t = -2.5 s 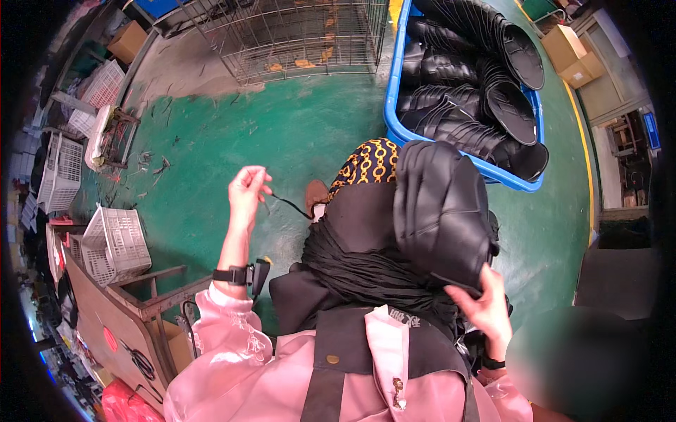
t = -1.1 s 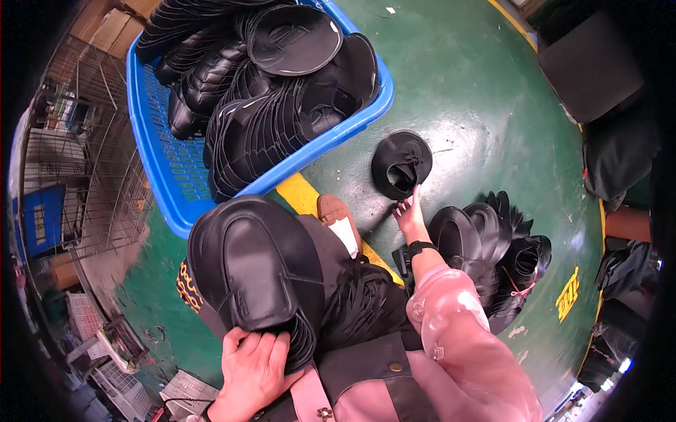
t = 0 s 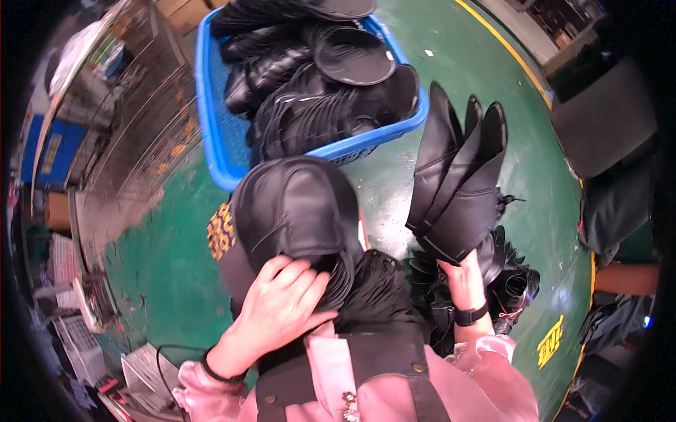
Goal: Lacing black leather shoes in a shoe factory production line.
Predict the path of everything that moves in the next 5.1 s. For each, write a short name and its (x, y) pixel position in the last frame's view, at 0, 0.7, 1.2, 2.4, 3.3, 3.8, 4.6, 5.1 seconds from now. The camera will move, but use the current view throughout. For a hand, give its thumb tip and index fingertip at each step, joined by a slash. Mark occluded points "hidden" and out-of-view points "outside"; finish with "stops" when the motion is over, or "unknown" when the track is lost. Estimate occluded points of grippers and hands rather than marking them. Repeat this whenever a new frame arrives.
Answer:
short stack of black leather shoe uppers: (298, 224) outside (149, 398) (168, 346) (204, 208) (152, 388) outside outside
small bunch of laced black shoe uppers: (459, 179) (332, 230) (297, 246) hidden hidden hidden hidden hidden
left hand: (329, 316)/(324, 278) (353, 365)/(378, 348) (345, 325)/(326, 286) (251, 324)/(227, 290) (253, 365)/(249, 361) (229, 384)/(206, 347) outside (182, 411)/(171, 405)
right hand: (441, 215)/(434, 201) (385, 293)/(386, 252) (395, 188)/(390, 187) (258, 293)/(238, 248) (253, 189)/(254, 133) (218, 354)/(181, 308) (222, 279)/(212, 270) (261, 229)/(254, 221)

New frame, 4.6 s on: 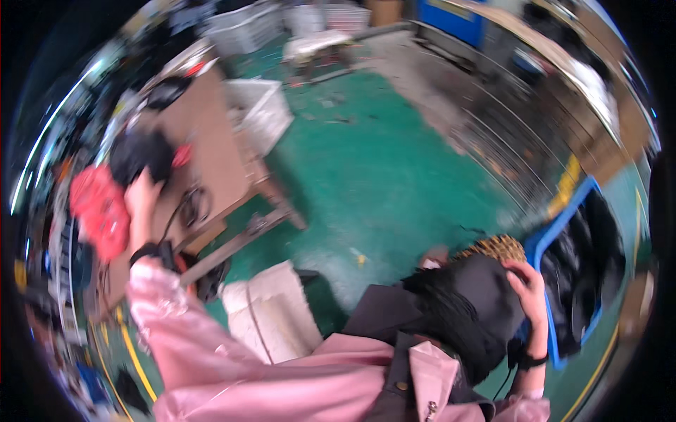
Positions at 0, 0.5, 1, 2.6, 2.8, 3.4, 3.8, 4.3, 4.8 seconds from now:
short stack of black leather shoe uppers: (142, 156) (186, 88) hidden hidden hidden hidden hidden hidden hidden
long stack of black leather shoe uppers: (607, 240) (607, 240) (607, 240) (601, 235) (602, 234) (610, 203) (569, 279) (567, 291) (564, 294)
left hand: (158, 183)/(148, 169) (245, 165)/(249, 149) (434, 211)/(444, 199) (592, 191)/(580, 194) (589, 193)/(578, 197) (601, 160)/(583, 128) (537, 292)/(567, 273) (513, 314)/(539, 312) (503, 315)/(519, 323)
right hand: (509, 277)/(508, 265) (517, 291)/(515, 282) (571, 294)/(570, 289) (592, 241)/(598, 247) (592, 246)/(600, 244) (590, 277)/(589, 258) (518, 301)/(516, 288) (578, 338)/(590, 328) (555, 329)/(565, 315)

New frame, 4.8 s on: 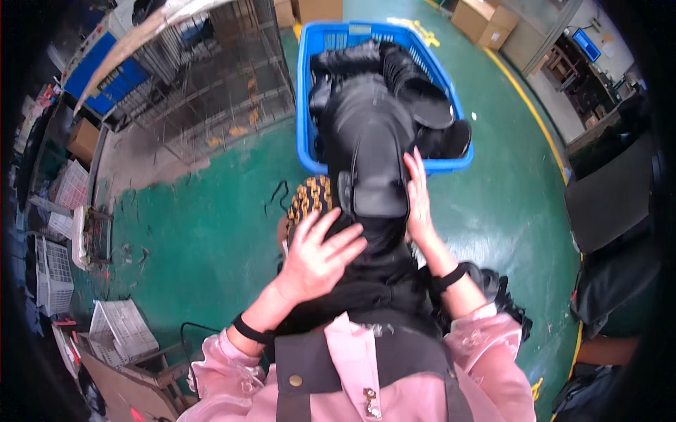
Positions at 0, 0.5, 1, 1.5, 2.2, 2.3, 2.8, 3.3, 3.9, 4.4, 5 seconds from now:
long stack of black leather shoe uppers: (370, 153) (366, 165) (371, 169) (371, 169) (371, 146) stops
black shoelace: hidden hidden (319, 276) (303, 251) (310, 192) (320, 192) (332, 188) (333, 187) (339, 187) (355, 186) (397, 199)
left hand: (338, 256)/(357, 243) (323, 284)/(325, 278) (270, 258)/(279, 252) (259, 238)/(260, 222) (312, 196)/(315, 189) (321, 193)/(323, 187) (326, 187)/(333, 185) (324, 187)/(332, 183) (332, 193)/(336, 187) (347, 192)/(349, 185) (388, 209)/(390, 202)
right hand: (410, 182)/(406, 154) (370, 211)/(364, 174) (356, 299)/(347, 304) (374, 282)/(357, 268) (358, 197)/(356, 185) (356, 196)/(354, 184) (350, 197)/(352, 185) (351, 198)/(354, 186) (352, 196)/(356, 189) (369, 208)/(388, 192) (406, 205)/(407, 201)

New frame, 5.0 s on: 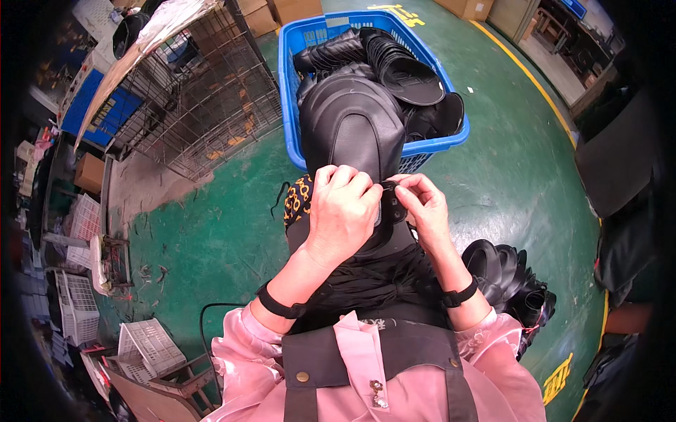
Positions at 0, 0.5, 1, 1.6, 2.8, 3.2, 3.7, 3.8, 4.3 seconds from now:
long stack of black leather shoe uppers: (352, 137) (354, 146) (353, 149) (353, 137) (356, 150) stops
black shoelace: (386, 186) (397, 181) (382, 192) (328, 200) (269, 219) (326, 210) (369, 195) (369, 196) (390, 208)
left hand: (376, 197)/(377, 190) (348, 208)/(341, 173) (326, 212)/(322, 196) (330, 217)/(327, 200) (176, 244)/(178, 241) (264, 229)/(261, 217) (375, 224)/(372, 222) (375, 225)/(372, 222) (354, 220)/(356, 210)
right hand: (397, 190)/(398, 186) (456, 165)/(448, 161) (443, 168)/(441, 153) (346, 205)/(332, 188) (379, 204)/(386, 171) (383, 216)/(395, 203) (396, 203)/(394, 203) (394, 205)/(393, 205) (425, 203)/(421, 202)

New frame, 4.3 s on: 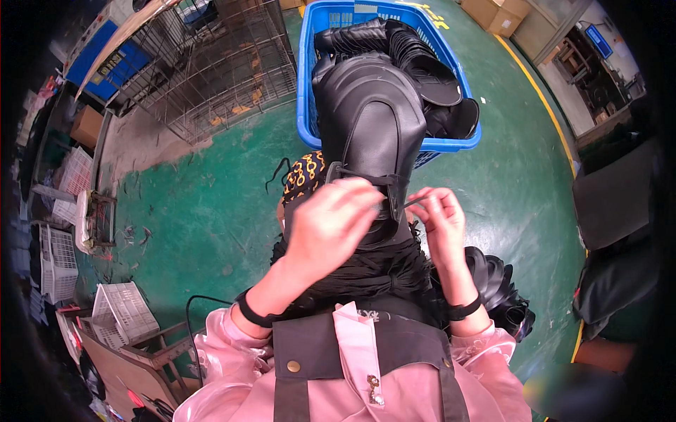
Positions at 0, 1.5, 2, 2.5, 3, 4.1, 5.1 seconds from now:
long stack of black leather shoe uppers: (372, 132) (362, 145) (359, 146) (356, 145) (358, 145) (359, 139) (368, 144)
black shoelace: (395, 198) (293, 197) (272, 206) (344, 211) (348, 212) (364, 206) (392, 210)
left hand: (361, 205)/(366, 194) (178, 185)/(178, 168) (131, 192)/(129, 176) (307, 216)/(308, 214) (285, 197)/(293, 195) (368, 223)/(366, 222) (350, 231)/(341, 212)
right hand: (431, 199)/(427, 197) (382, 224)/(405, 204) (383, 221)/(395, 217) (368, 236)/(388, 209) (371, 232)/(389, 210) (394, 218)/(393, 217) (464, 203)/(465, 189)

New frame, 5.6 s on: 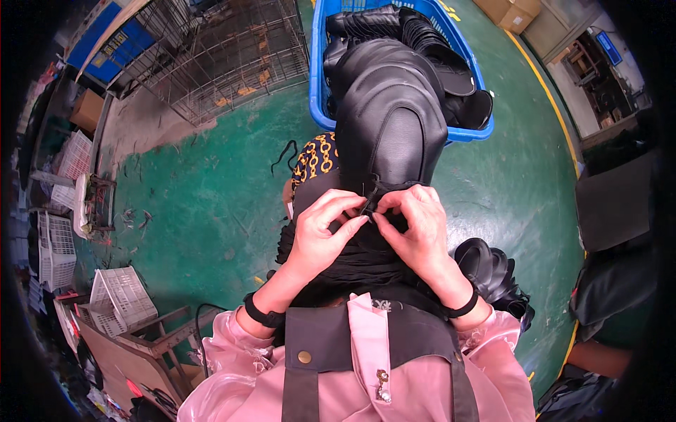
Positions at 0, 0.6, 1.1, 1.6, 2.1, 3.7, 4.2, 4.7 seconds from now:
black shoelace: (372, 203) (369, 207) (363, 205) (383, 209) (387, 205) (402, 211) (416, 205) (401, 206)
left hand: (362, 220)/(363, 202) (350, 223)/(352, 214) (286, 206)/(289, 205) (242, 205)/(248, 205) (359, 226)/(364, 217) (397, 234)/(405, 221) (393, 226)/(420, 199) (385, 218)/(387, 204)
right hand: (381, 216)/(385, 207) (387, 226)/(394, 210) (401, 232)/(423, 199) (465, 222)/(449, 243) (379, 244)/(365, 231) (394, 223)/(400, 213) (397, 217)/(397, 201) (396, 214)/(399, 208)

